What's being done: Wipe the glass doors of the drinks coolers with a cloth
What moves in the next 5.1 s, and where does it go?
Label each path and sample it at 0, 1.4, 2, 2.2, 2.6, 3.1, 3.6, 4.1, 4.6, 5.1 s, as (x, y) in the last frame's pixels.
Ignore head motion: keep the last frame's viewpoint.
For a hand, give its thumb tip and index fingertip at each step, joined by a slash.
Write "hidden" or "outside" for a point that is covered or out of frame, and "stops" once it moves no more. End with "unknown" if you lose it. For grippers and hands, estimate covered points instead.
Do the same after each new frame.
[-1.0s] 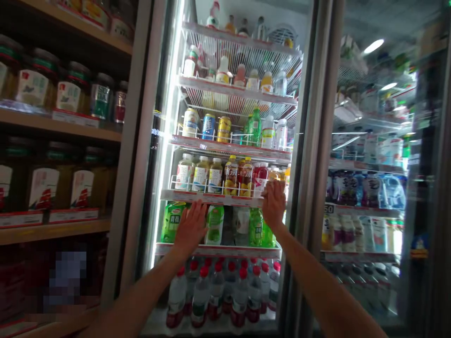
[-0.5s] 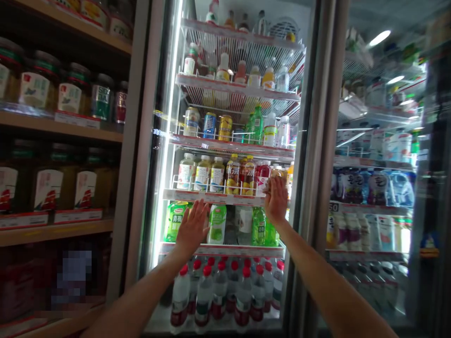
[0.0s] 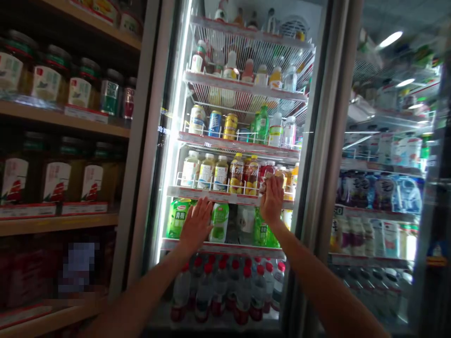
small beige patterned cloth: (272, 180) (168, 188) (229, 217) (174, 202) (175, 206) (184, 203) (164, 201) (180, 204) (198, 214) (221, 215)
left hand: (211, 222)/(212, 203) (196, 197)/(191, 182) (215, 224)/(228, 214) (190, 216)/(189, 201) (189, 222)/(188, 207) (196, 217)/(196, 203) (186, 213)/(179, 198) (194, 221)/(193, 206) (197, 230)/(201, 215) (211, 223)/(222, 213)

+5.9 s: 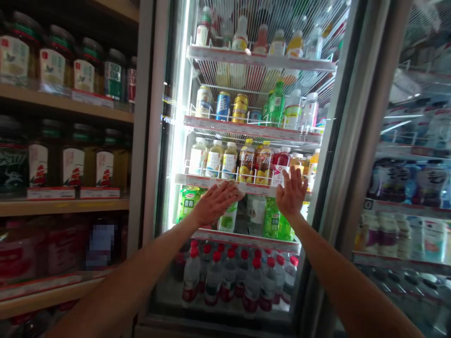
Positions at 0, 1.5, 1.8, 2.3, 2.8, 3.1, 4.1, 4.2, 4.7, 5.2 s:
small beige patterned cloth: (231, 192) (179, 169) (167, 187) (169, 192) (171, 195) (205, 198) (194, 150) (223, 156) (244, 165) (258, 190)
left hand: (221, 201)/(232, 190) (199, 187)/(197, 171) (183, 202)/(181, 187) (188, 211)/(187, 196) (191, 211)/(186, 195) (206, 211)/(210, 197) (213, 168)/(211, 150) (223, 178)/(231, 164) (235, 178)/(246, 166) (249, 195)/(265, 191)

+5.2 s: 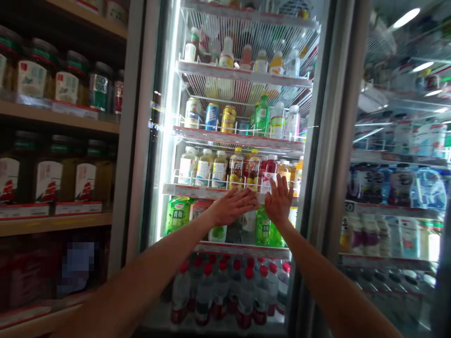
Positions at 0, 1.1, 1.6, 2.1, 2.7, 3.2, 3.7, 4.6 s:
small beige patterned cloth: (247, 198) (228, 179) (230, 181) (303, 177) (274, 176) (253, 196) (244, 215) (251, 228)
left hand: (239, 204)/(254, 199) (227, 200)/(236, 187) (221, 193)/(216, 173) (209, 201)/(202, 177) (208, 201)/(202, 179) (209, 209)/(203, 187) (209, 219)/(203, 195) (208, 230)/(204, 205)
right hand: (268, 193)/(270, 178) (268, 192)/(269, 178) (221, 199)/(215, 184) (287, 181)/(291, 167) (258, 188)/(260, 175) (248, 208)/(245, 194) (244, 226)/(236, 211) (247, 240)/(242, 224)

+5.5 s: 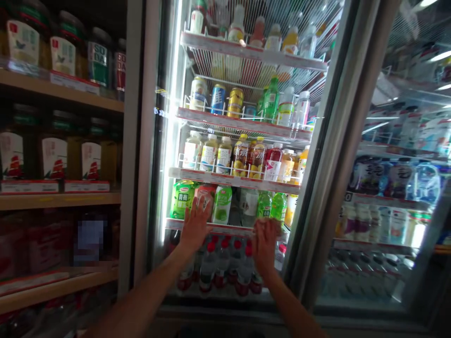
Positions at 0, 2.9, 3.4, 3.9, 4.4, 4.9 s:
small beige patterned cloth: (267, 228) (280, 214) (280, 215) (270, 192) (257, 198) (277, 190)
right hand: (258, 239)/(257, 224) (268, 220)/(269, 207) (268, 221)/(269, 208) (261, 201)/(261, 189) (253, 203)/(249, 190) (261, 198)/(262, 185)

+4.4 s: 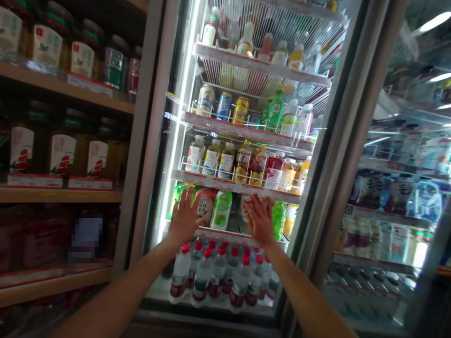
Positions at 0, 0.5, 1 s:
small beige patterned cloth: (257, 206) (278, 198) (294, 199)
right hand: (254, 211)/(250, 197) (262, 205)/(263, 192) (272, 205)/(276, 192)

